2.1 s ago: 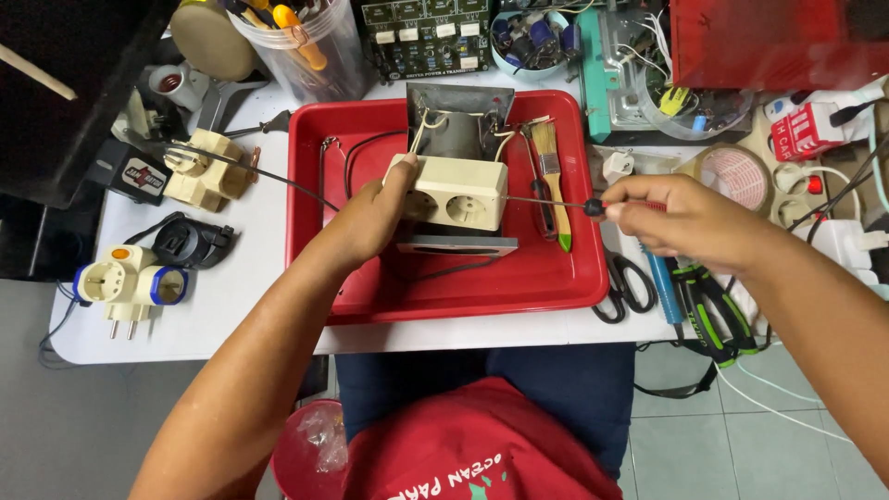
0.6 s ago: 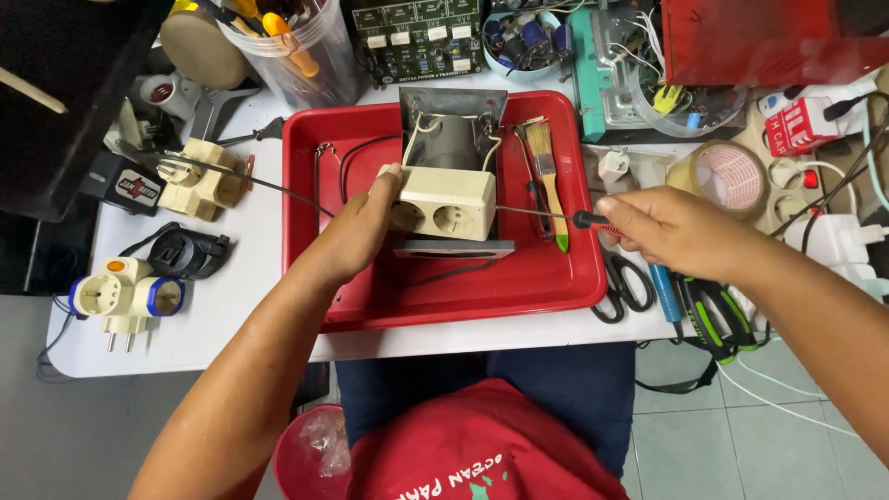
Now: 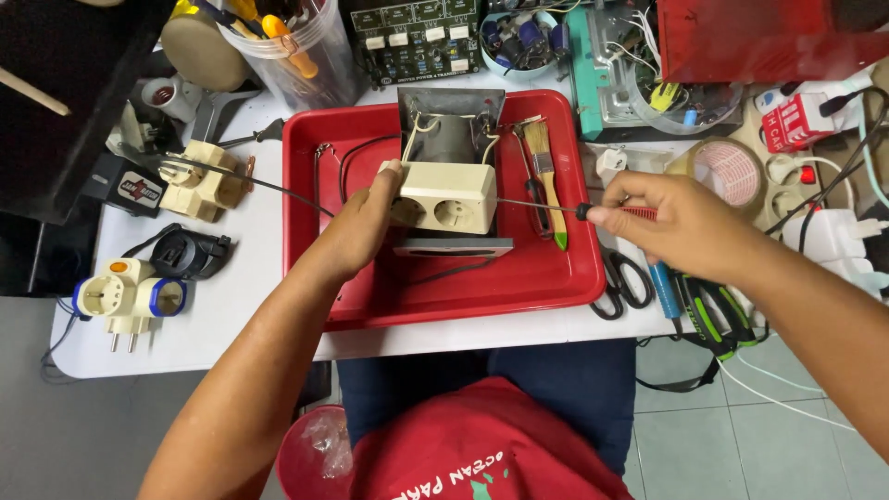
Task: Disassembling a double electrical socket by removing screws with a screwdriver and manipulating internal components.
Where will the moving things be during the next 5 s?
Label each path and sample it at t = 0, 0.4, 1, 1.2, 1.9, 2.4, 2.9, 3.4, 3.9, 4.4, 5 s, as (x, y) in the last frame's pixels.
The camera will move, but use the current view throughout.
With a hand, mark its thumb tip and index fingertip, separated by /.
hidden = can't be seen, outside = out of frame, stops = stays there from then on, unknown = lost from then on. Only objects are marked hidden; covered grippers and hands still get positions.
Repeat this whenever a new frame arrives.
red and black screwdriver: (585, 211) (578, 215) (579, 197) (581, 198) (572, 221) (576, 228) (584, 216) (581, 220) (580, 226) (588, 216) (576, 222)
left hand: (394, 163)/(428, 184) (390, 164)/(431, 199) (386, 158)/(435, 171) (381, 159)/(418, 158) (388, 176)/(424, 208) (391, 173)/(427, 203) (397, 170)/(429, 202) (400, 162)/(422, 185) (401, 157)/(428, 192) (397, 155)/(423, 173) (395, 159)/(426, 199)
right hand: (594, 216)/(606, 231) (612, 221)/(583, 220) (597, 223)/(618, 211) (604, 222)/(612, 211) (598, 213)/(611, 256) (581, 247)/(622, 232) (602, 213)/(632, 242) (596, 215)/(616, 254) (592, 235)/(614, 233) (610, 218)/(600, 247) (580, 234)/(615, 230)

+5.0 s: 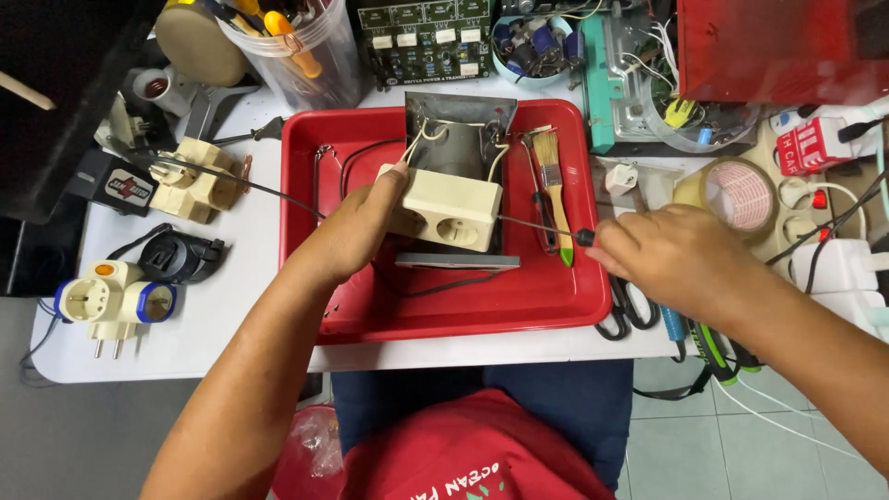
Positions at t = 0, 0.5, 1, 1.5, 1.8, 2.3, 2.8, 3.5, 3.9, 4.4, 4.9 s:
left hand: (401, 167)/(431, 208) (398, 168)/(439, 202) (398, 169)/(434, 210) (402, 171)/(432, 210) (395, 170)/(428, 207) (401, 171)/(431, 211) (401, 170)/(435, 209) (400, 171)/(435, 209) (400, 172)/(433, 215) (400, 173)/(432, 209) (394, 173)/(413, 182)
right hand: (588, 250)/(625, 249) (612, 232)/(618, 257) (589, 241)/(615, 240) (613, 231)/(613, 271) (605, 250)/(612, 235) (617, 245)/(620, 232) (616, 247)/(629, 231) (600, 251)/(617, 216) (613, 247)/(626, 233) (615, 243)/(620, 227) (605, 239)/(620, 235)

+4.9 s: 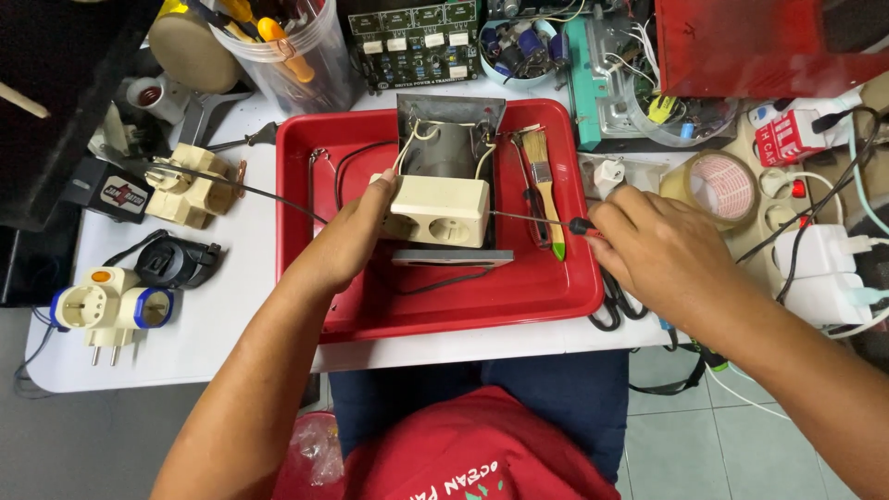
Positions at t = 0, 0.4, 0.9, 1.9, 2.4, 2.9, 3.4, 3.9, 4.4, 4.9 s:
red and black screwdriver: (578, 226) (580, 228) (587, 229) (595, 261) (682, 264) (690, 277) (661, 262) (661, 253) (675, 246) (566, 457)
left hand: (386, 171)/(405, 181) (389, 170)/(428, 210) (390, 169)/(427, 201) (383, 174)/(418, 205) (383, 164)/(408, 208) (383, 168)/(406, 206) (381, 168)/(403, 204) (384, 169)/(403, 206) (388, 166)/(403, 200) (385, 171)/(408, 211)
right hand: (593, 231)/(607, 227) (583, 239)/(596, 216) (591, 236)/(600, 225) (625, 285)/(610, 272) (592, 280)/(579, 273) (591, 289)/(548, 266) (562, 290)/(539, 277) (566, 293)/(555, 289) (573, 280)/(570, 276) (557, 378)/(537, 371)

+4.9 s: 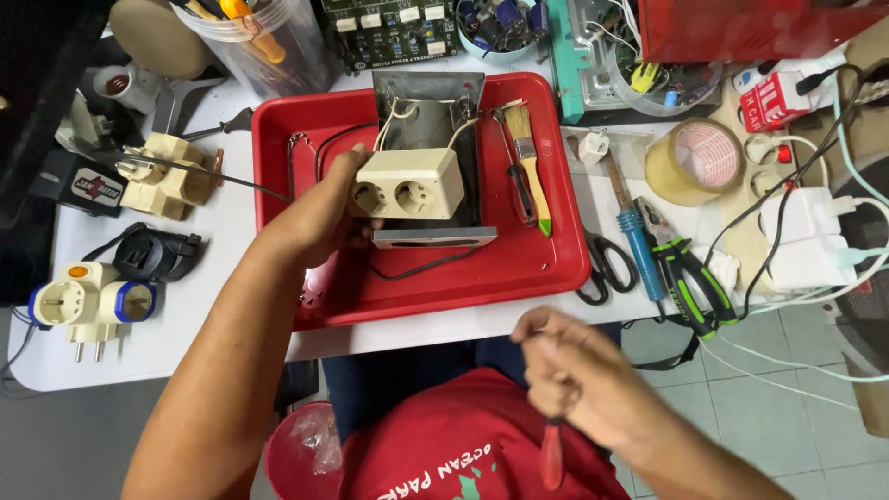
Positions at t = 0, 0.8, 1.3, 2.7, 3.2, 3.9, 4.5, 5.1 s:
cream double electrical socket: (407, 183) (410, 187) (424, 180) (460, 187) (480, 182) (483, 170) (487, 150) (487, 160)
red and black screwdriver: (553, 424) (634, 228) (515, 234) (529, 220) (543, 179) (545, 163) (535, 130) (526, 158)
grey metal housing with wires: (429, 128) (429, 128) (429, 128) (429, 128) (417, 163) (420, 168) stops
left hand: (361, 148)/(389, 189) (373, 147)/(389, 186) (415, 130)/(410, 179) (409, 199)/(426, 203) (443, 239)/(459, 218) (457, 243)/(463, 204) (462, 224)/(470, 190) (416, 190)/(470, 184)
right hand: (541, 347)/(523, 342) (626, 219)/(623, 219) (478, 231)/(481, 172) (507, 211)/(511, 211) (527, 179)/(526, 179) (526, 158)/(521, 153) (517, 125)/(507, 128) (495, 152)/(503, 136)

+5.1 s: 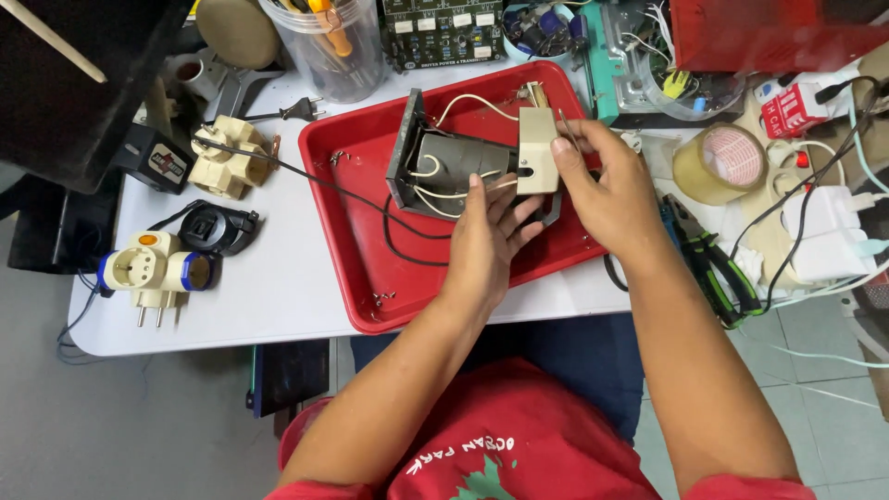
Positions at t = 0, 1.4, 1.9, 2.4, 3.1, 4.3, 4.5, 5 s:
cream double electrical socket: (538, 150) (536, 135) stops
red and black screwdriver: (578, 147) (562, 145) (562, 167) (558, 172) (551, 416) (545, 261) (548, 261) (551, 257)
left hand: (470, 176)/(514, 176) (495, 179)/(515, 165) (508, 163)/(523, 160) (524, 138)/(547, 151) (515, 148)/(539, 147) (510, 141)/(551, 157) (515, 140)/(549, 154) (522, 138)/(544, 152)
right hand: (552, 140)/(554, 128) (522, 146)/(560, 150) (527, 169)/(563, 155) (521, 176)/(563, 148) (536, 420)/(512, 419) (553, 263)/(521, 266) (558, 262)/(527, 277) (565, 253)/(540, 297)

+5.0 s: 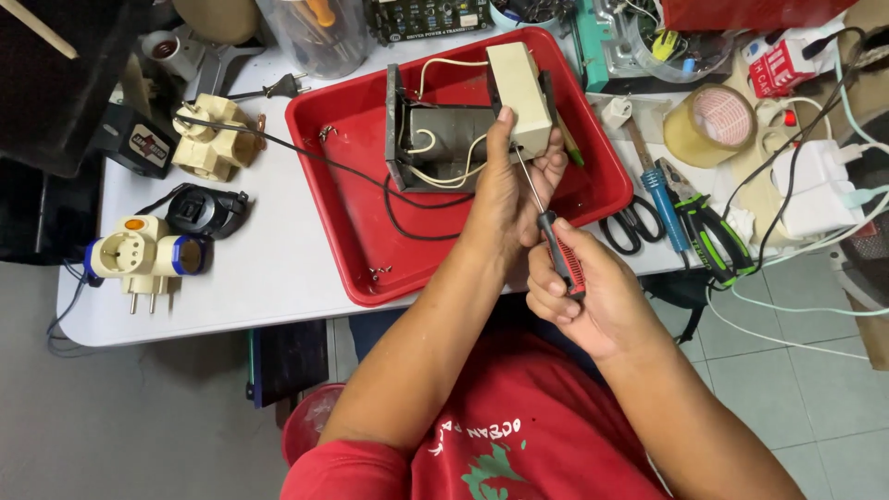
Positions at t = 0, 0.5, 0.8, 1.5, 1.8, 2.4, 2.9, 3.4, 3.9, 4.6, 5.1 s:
red and black screwdriver: (545, 222) (553, 219) (556, 219) (553, 223) (554, 222) (555, 218) (553, 222) (551, 225) (563, 217) (549, 220) (552, 221)
right hand: (558, 218)/(535, 263) (559, 221)/(530, 231) (558, 222)/(540, 233) (566, 240)/(537, 232) (580, 241)/(536, 255) (559, 244)/(566, 205) (579, 232)/(529, 255) (551, 244)/(572, 249) (592, 237)/(553, 240) (548, 249)/(569, 230) (565, 253)/(537, 235)

